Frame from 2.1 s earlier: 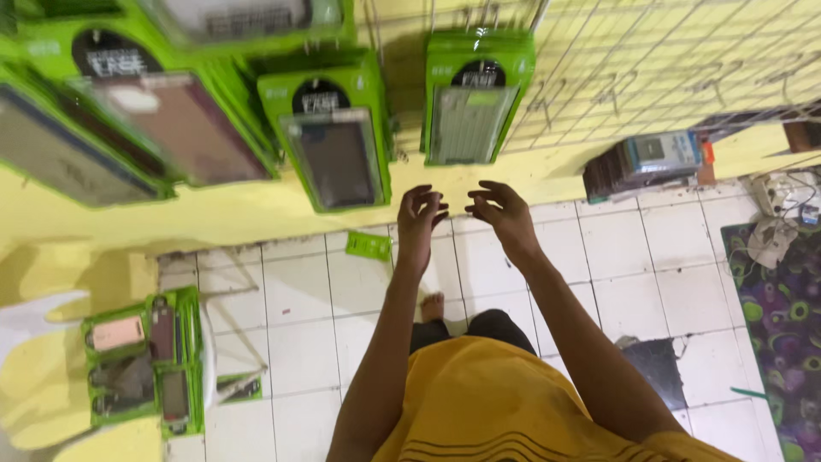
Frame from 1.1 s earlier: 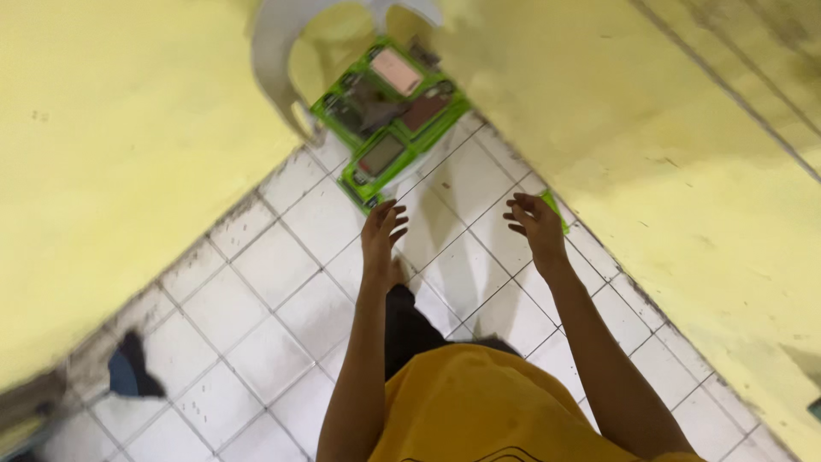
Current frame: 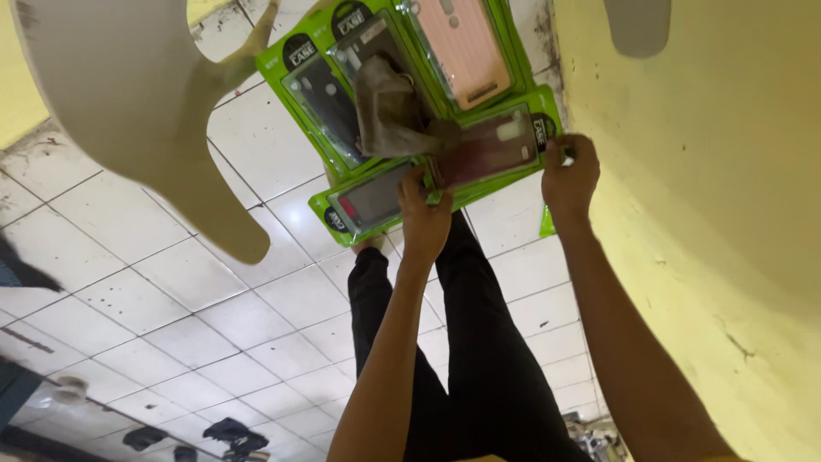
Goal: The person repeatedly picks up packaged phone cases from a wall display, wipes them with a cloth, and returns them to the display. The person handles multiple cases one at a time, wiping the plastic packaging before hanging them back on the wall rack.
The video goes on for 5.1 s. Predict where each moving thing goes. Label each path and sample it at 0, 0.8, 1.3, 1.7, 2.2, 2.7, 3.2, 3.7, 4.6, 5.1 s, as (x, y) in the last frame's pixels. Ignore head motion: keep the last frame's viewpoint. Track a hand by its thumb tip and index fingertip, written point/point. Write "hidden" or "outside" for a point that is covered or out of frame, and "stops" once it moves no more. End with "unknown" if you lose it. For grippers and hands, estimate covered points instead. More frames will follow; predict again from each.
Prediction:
maroon phone case in green package: (491, 146) (335, 233) (307, 262) outside hidden hidden hidden outside outside outside
gray-brown wiping cloth: (394, 113) (397, 107) (400, 99) (279, 355) outside hidden hidden (389, 132) outside outside
left hand: (450, 192)/(423, 166) (367, 235)/(337, 219) (347, 263)/(343, 248) (278, 369)/(353, 299) unknown
right hand: (550, 141)/(557, 140) (382, 102)/(420, 52) (411, 126)/(413, 84) unknown

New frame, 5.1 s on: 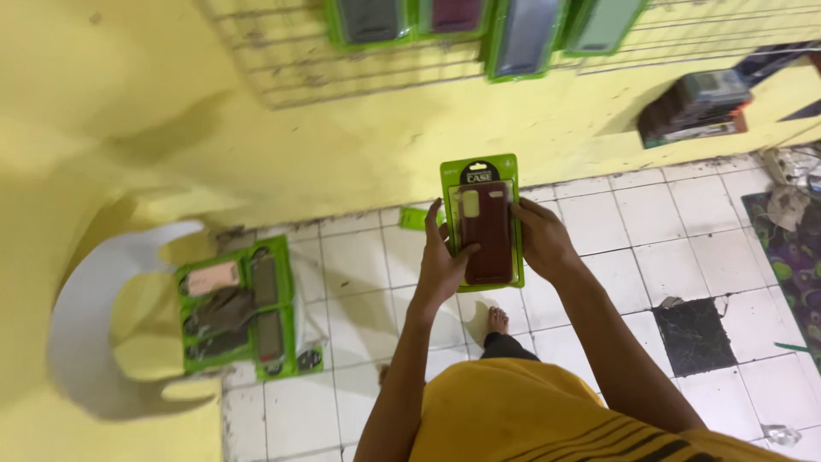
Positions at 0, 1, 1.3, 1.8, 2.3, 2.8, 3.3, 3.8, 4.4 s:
maroon phone case in green package: (484, 225) (545, 1) (525, 26) (536, 38) (536, 38) hidden hidden hidden hidden
Batman phone case in green package: (205, 317) (205, 317) (205, 317) (205, 317) (205, 317) (205, 317) (205, 317) (213, 300) (201, 310)
gray-brown wiping cloth: (226, 311) (226, 311) (226, 311) (226, 311) (226, 311) (226, 311) (226, 311) (220, 296) (198, 301)
left hand: (476, 247)/(439, 201) (519, 48)/(503, 5) (503, 81)/(478, 57) (504, 118)/(488, 107) (430, 177)/(426, 163) (286, 340)/(284, 328) (261, 334)/(256, 329) (250, 312)/(241, 317) (219, 311)/(226, 310)
right hand: (516, 207)/(501, 201) (547, 66)/(544, 61) (533, 84)/(526, 84) (529, 120)/(528, 118) (471, 162)/(466, 157) (347, 280)/(342, 279) (283, 310)/(279, 293) (265, 308)/(241, 290) (250, 299)/(231, 293)

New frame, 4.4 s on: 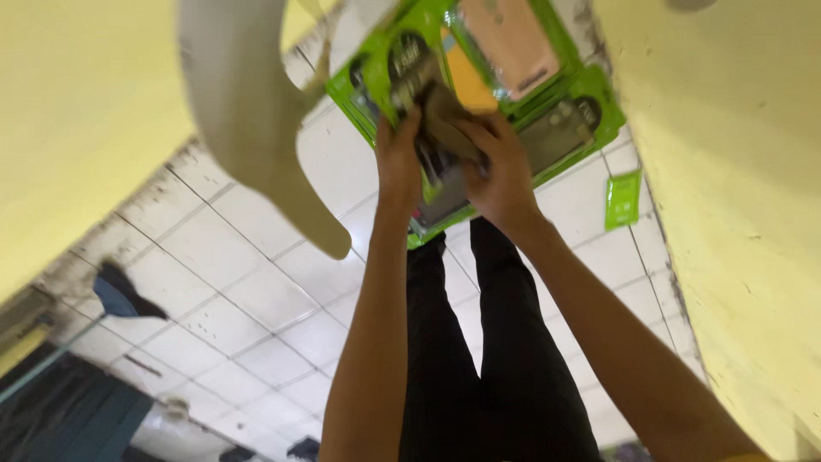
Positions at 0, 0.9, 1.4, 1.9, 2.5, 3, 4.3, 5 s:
Batman phone case in green package: (413, 109) outside hidden outside (513, 290) (400, 231) outside outside
gray-brown wiping cloth: (452, 126) outside hidden hidden outside (495, 73) (686, 180) (686, 180)
left hand: (412, 109)/(412, 103) outside outside outside (424, 165)/(463, 166) (358, 194)/(387, 185) outside outside
right hand: (472, 164)/(465, 122) outside unknown

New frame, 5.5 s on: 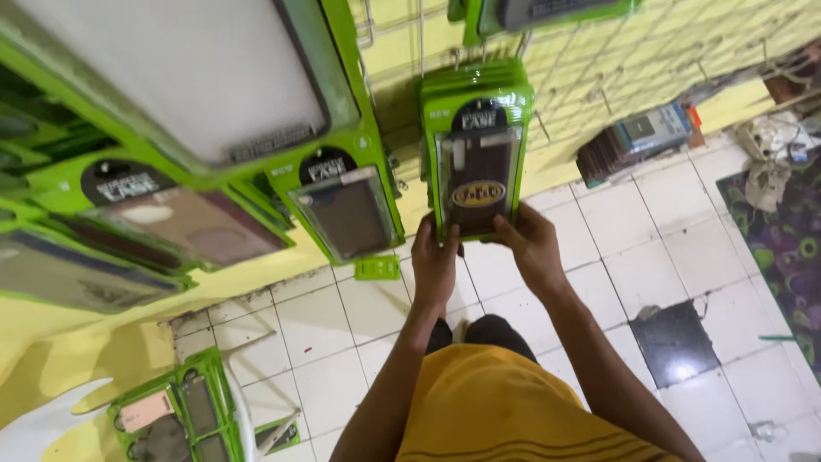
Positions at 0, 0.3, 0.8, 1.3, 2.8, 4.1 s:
Batman phone case in green package: (477, 169) (480, 164) (516, 173) (516, 173) hidden hidden
gray-brown wiping cloth: (162, 441) (162, 441) (162, 441) (162, 441) (179, 432) outside
left hand: (457, 231)/(452, 216) (460, 226)/(451, 209) (463, 243)/(449, 226) (395, 357)/(388, 341) (207, 453)/outside outside
right hand: (498, 218)/(492, 210) (497, 222)/(492, 209) (499, 242)/(500, 216) (451, 337)/(448, 314) (218, 434)/(194, 425) outside

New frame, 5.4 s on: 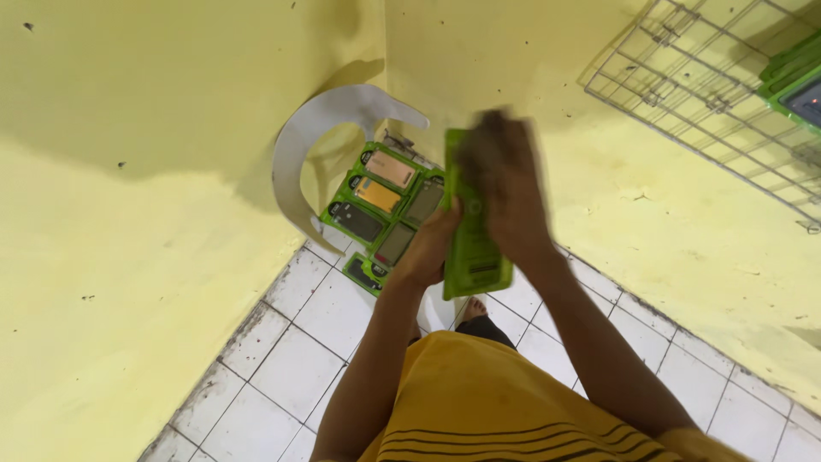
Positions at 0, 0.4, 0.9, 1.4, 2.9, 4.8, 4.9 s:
black phone case in green package: (475, 216) (378, 188) (362, 223) (371, 280) (635, 218) (752, 211) (752, 211)
gray-brown wiping cloth: (488, 148) (371, 204) (395, 190) (369, 174) (398, 195) stops
left hand: (451, 197)/(474, 194) (338, 171)/(374, 165) (325, 182)/(329, 181) (334, 214)/(338, 215) (675, 180)/(673, 164) (503, 260)/(500, 256) (468, 264)/(465, 262)
right hand: (487, 177)/(467, 144) (380, 221)/(368, 194) (392, 181)/(393, 176) (373, 177)/(377, 165) (687, 209)/(683, 202) (584, 285)/(590, 279) (548, 292)/(546, 292)

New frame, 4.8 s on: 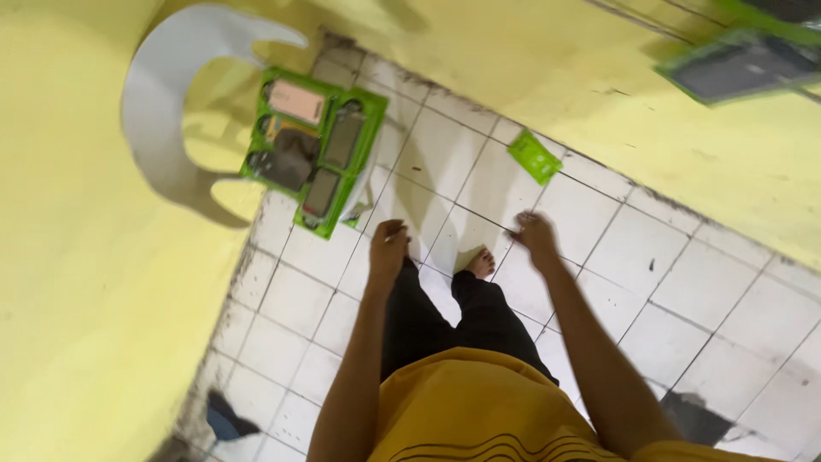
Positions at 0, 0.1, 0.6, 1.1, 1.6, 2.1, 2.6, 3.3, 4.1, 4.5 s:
peach phone case in green package: (295, 100) (295, 100) (295, 100) (295, 100) (295, 100) (288, 109) (278, 110) (144, 180) (84, 208) (130, 225)
gray-brown wiping cloth: (294, 154) (294, 154) (294, 154) (259, 170) (349, 164) (354, 178) (366, 176) (102, 246) outside outside
left hand: (403, 230)/(402, 222) (367, 239)/(365, 234) (294, 205)/(276, 195) (255, 185)/(250, 175) (268, 132)/(260, 137) (292, 107)/(261, 128) (271, 114)/(253, 117) (93, 236)/(125, 201) (16, 300)/(63, 243) (34, 278)/(78, 242)
right hand: (505, 228)/(512, 219) (465, 244)/(466, 239) (347, 211)/(350, 209) (291, 177)/(293, 182) (339, 151)/(339, 146) (347, 155)/(346, 154) (350, 163)/(356, 164) (125, 291)/(65, 275) (22, 327)/outside outside

